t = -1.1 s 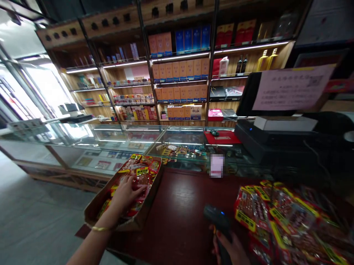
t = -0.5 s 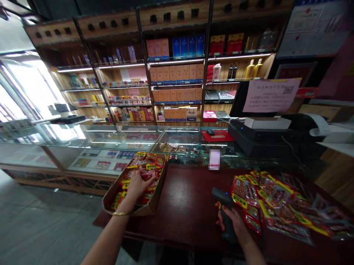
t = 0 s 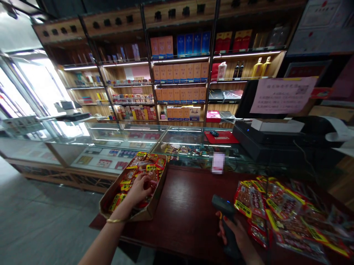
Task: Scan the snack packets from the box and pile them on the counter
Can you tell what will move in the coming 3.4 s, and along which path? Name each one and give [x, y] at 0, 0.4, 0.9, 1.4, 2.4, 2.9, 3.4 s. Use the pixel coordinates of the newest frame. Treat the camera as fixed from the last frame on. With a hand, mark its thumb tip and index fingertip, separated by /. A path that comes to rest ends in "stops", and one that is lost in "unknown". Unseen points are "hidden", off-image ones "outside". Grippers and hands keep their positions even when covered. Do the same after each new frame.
black handheld barcode scanner: [226, 212] [224, 211] [220, 211] [219, 211] hidden hidden [219, 227]
small red snack packet: hidden hidden hidden [139, 168] [187, 186] stops
left hand: [149, 188]/[150, 180] [148, 196]/[153, 179] [154, 188]/[152, 179] [141, 169]/[142, 167] [186, 192]/[184, 188] stops

